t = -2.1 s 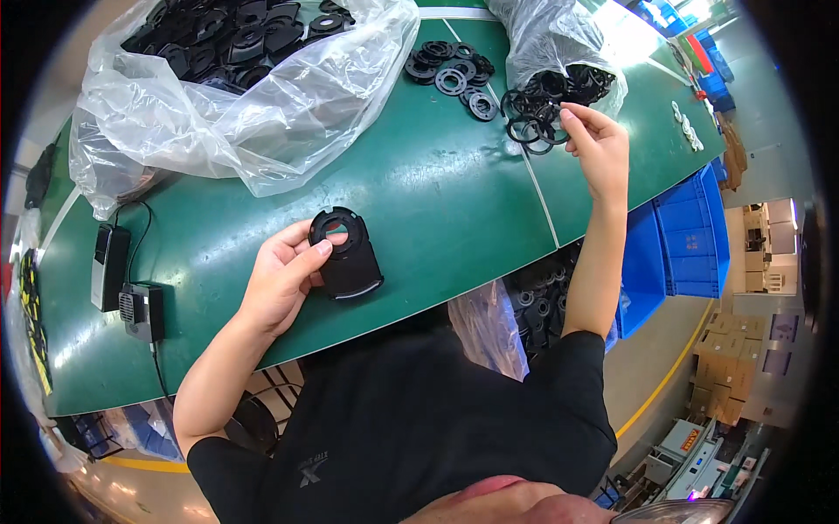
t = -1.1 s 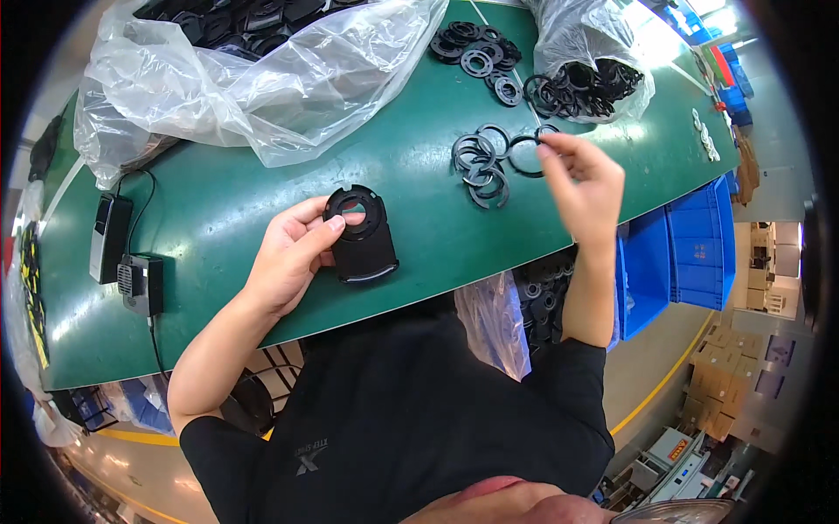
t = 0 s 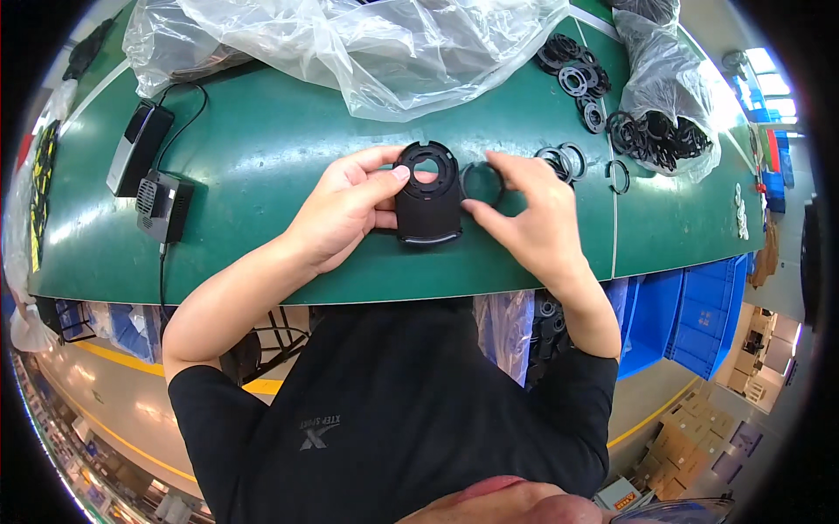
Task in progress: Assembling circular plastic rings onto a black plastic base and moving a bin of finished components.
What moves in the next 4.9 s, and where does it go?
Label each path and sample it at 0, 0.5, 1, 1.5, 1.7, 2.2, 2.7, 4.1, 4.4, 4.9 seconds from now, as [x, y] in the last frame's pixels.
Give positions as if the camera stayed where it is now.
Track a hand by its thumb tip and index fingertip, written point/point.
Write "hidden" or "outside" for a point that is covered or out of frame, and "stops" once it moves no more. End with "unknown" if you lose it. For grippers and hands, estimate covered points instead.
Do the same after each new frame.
black plastic base with round hole: [427, 195] [442, 205] [438, 208] [439, 228] [437, 235] [437, 212] [432, 199] [430, 193] [436, 192] [440, 197]
black C-shaped split ring: [482, 185] [440, 178] [439, 182] [447, 204] [446, 208] [441, 187] [434, 178] [433, 176] [441, 185] [447, 197]
left hand: [407, 166]/[425, 157] [423, 182]/[446, 165] [427, 187]/[444, 174] [430, 205]/[444, 192] [429, 202]/[445, 196] [421, 185]/[436, 177] [426, 202]/[437, 176] [423, 209]/[433, 176] [421, 207]/[432, 172] [419, 214]/[435, 181]
right hand: [481, 204]/[495, 156] [445, 202]/[461, 150] [441, 202]/[456, 153] [446, 186]/[441, 174] [442, 188]/[438, 183] [449, 183]/[451, 154] [451, 202]/[460, 157] [452, 201]/[469, 141] [458, 201]/[471, 175] [458, 216]/[460, 202]

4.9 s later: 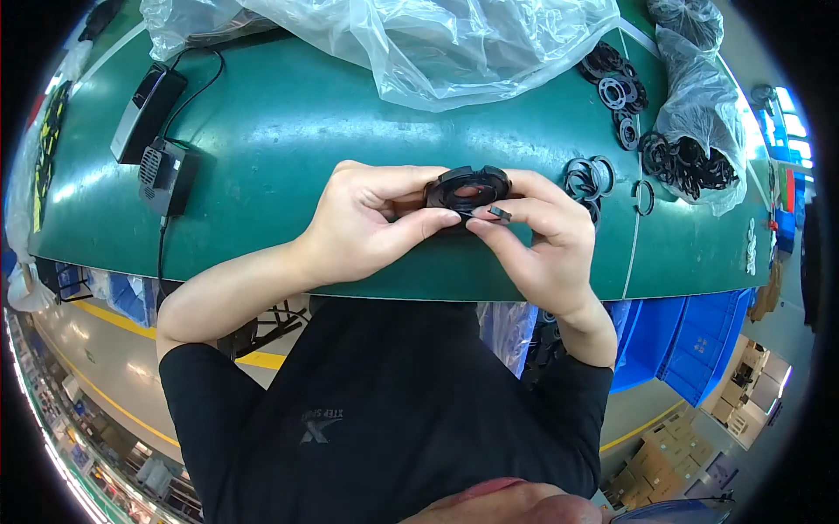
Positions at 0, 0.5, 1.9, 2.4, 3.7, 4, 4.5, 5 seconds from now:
black plastic base with round hole: [465, 198] [464, 201] [457, 229] [455, 230] [472, 216] [477, 224] [472, 250] [478, 307]
black C-shaped split ring: [472, 199] [468, 199] [459, 197] [452, 198] hidden hidden hidden hidden
left hand: [440, 213]/[461, 180] [447, 217]/[465, 182] [446, 214]/[460, 182] [437, 205]/[454, 181] [453, 214]/[470, 195] [456, 211]/[477, 194] [460, 213]/[474, 222] [420, 190]/[450, 201]
right hand: [481, 221]/[486, 207] [486, 219]/[504, 199] [484, 215]/[485, 195] [479, 208]/[487, 197] [489, 200]/[497, 160] [494, 189]/[505, 152] [499, 196]/[485, 190] [490, 306]/[490, 283]

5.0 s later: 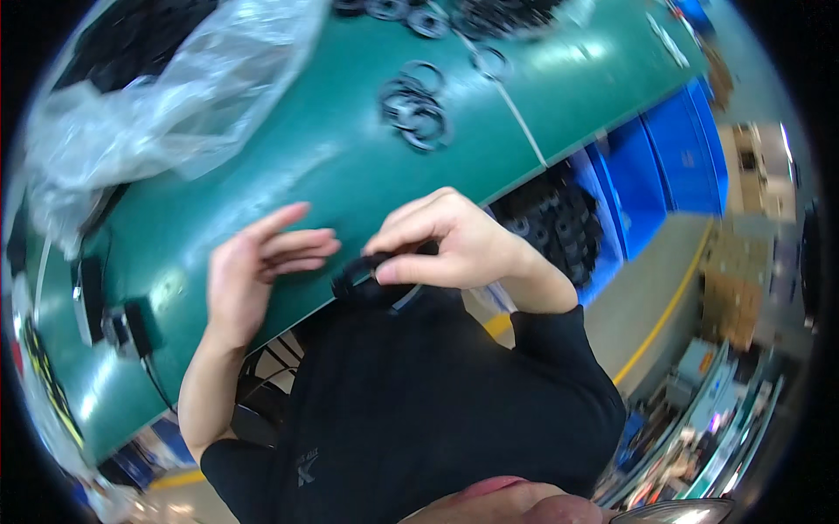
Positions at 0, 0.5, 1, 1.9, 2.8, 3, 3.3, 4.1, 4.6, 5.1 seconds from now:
black plastic base with round hole: [380, 278] [556, 241] hidden hidden hidden hidden hidden hidden hidden hidden
black plastic base with round hole: hidden hidden hidden hidden hidden hidden [185, 16] [281, 183] [301, 196] [314, 198]
flat black plastic ring: hidden hidden hidden hidden hidden hidden hidden [404, 19] [435, 25] [327, 112]
left hand: [248, 222]/[301, 207] [238, 208]/[270, 183] [247, 199]/[275, 181] [309, 208]/[326, 190] [319, 216]/[332, 199] [319, 218]/[330, 200] [317, 216]/[331, 199] [263, 197]/[281, 179] [265, 186]/[279, 169] [282, 190]/[299, 167]
right hand: [392, 269]/[376, 250] [570, 236]/[570, 231] [541, 229]/[551, 222] outside [188, 78]/[181, 63] [187, 84]/[186, 66] [192, 19]/[207, 9] [317, 239]/[293, 206] [445, 39]/[452, 29] [384, 90]/[385, 90]

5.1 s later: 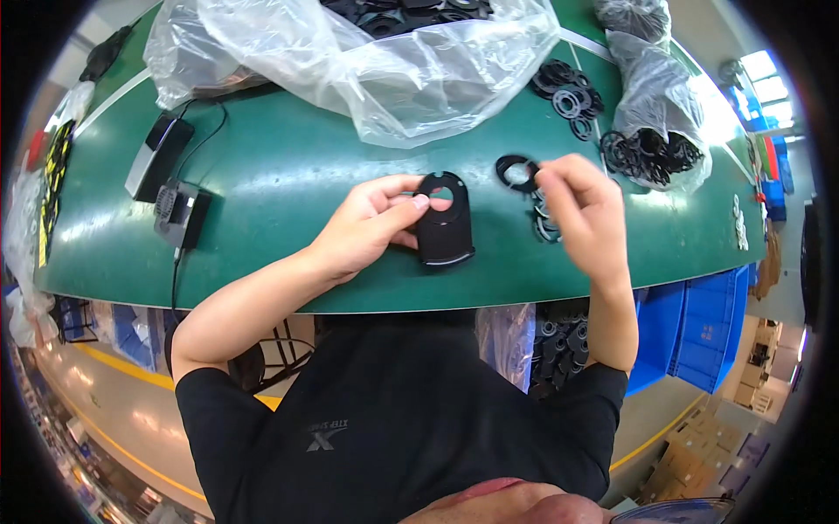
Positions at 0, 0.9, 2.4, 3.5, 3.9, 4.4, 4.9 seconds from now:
black plastic base with round hole: [443, 220] [435, 235] [433, 231] [433, 232] [432, 232] [433, 232] [428, 220]
bunch of black split rings: [545, 216] [545, 216] [558, 200] [536, 210] [536, 210] [551, 180] [548, 179]
flat black plastic ring: [518, 173] [445, 213] [442, 207] [440, 208] [439, 208] [439, 208] [429, 196]
black C-shaped split ring: hidden hidden hidden [564, 218] [531, 231] [551, 177] [485, 196]
right hand: [543, 174]/[542, 173] [489, 200]/[487, 190] [602, 174]/[598, 168] [577, 204]/[565, 192] [552, 217]/[538, 204] [569, 176]/[563, 157] [511, 199]/[518, 173]

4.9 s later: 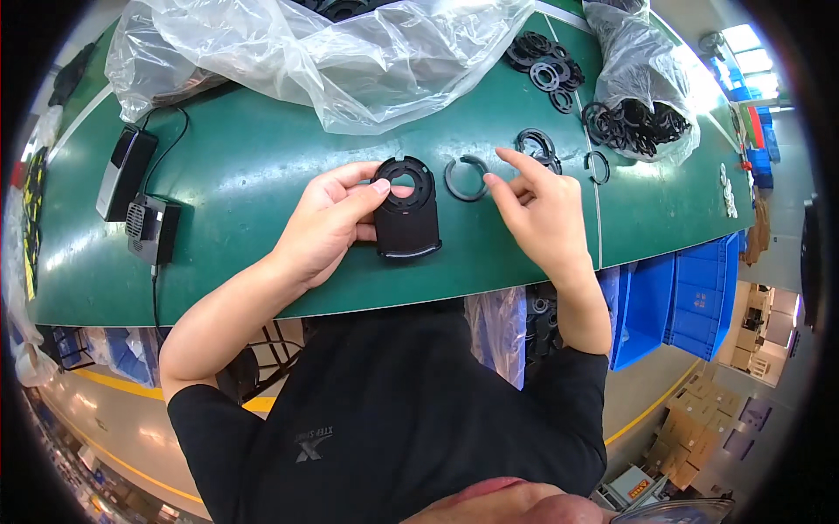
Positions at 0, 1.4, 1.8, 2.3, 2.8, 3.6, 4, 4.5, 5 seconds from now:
black plastic base with round hole: [406, 208] [422, 213] [417, 223] [414, 236] [416, 240] [412, 201] [417, 203] [416, 204] [413, 212]
flat black plastic ring: [404, 185] [421, 190] [421, 195] [423, 212] [425, 215] [413, 179] [420, 188] [416, 194] [413, 196]
black C-shaped split ring: [467, 178] [418, 187] [419, 192] [422, 209] [425, 213] [413, 181] [422, 191] [424, 203] [414, 200]
left hand: [387, 180]/[403, 172] [402, 196]/[423, 182] [403, 199]/[421, 189] [406, 213]/[423, 204] [405, 208]/[422, 208] [402, 203]/[413, 179] [404, 213]/[416, 179] [404, 220]/[417, 190] [405, 224]/[412, 193]
right hand: [494, 181]/[501, 152] [429, 212]/[429, 151] [427, 202]/[428, 154] [425, 193]/[419, 186] [423, 193]/[417, 187] [437, 203]/[436, 160] [446, 208]/[449, 188] [439, 211]/[446, 195] [432, 218]/[435, 172]

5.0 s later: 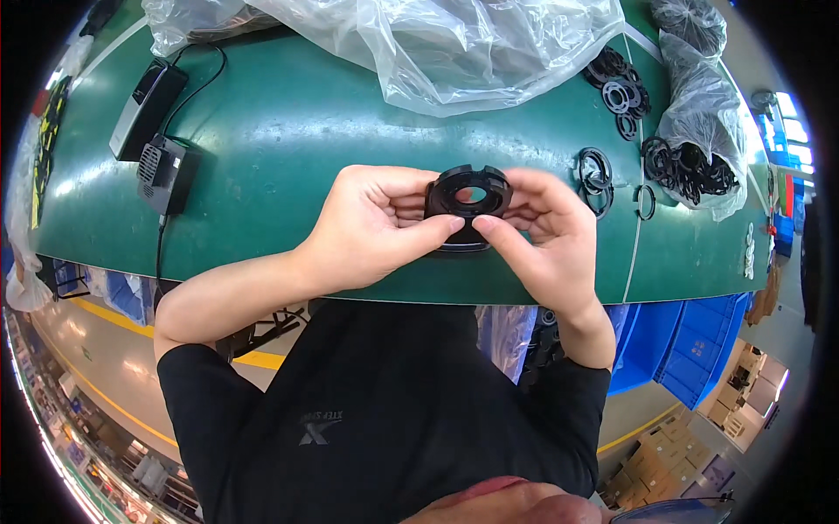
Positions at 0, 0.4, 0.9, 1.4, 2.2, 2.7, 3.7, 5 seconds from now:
black plastic base with round hole: [465, 211] [469, 206] [460, 229] [447, 252] [481, 238] [486, 230] [481, 205] [482, 249]
flat black plastic ring: [469, 194] [474, 183] hidden hidden [474, 211] [485, 206] [483, 180] [484, 227]
left hand: [456, 223]/[468, 190] [454, 215]/[469, 174] [457, 216]/[475, 185] [445, 208]/[459, 198] [459, 204]/[478, 182] [458, 220]/[480, 196] [456, 192]/[479, 171] [450, 201]/[469, 205]
right hand: [484, 221]/[498, 173] [498, 206]/[496, 175] [489, 211]/[487, 191] [470, 215]/[465, 205] [503, 189]/[487, 182] [509, 188]/[492, 180] [494, 188]/[494, 163] [501, 248]/[489, 227]

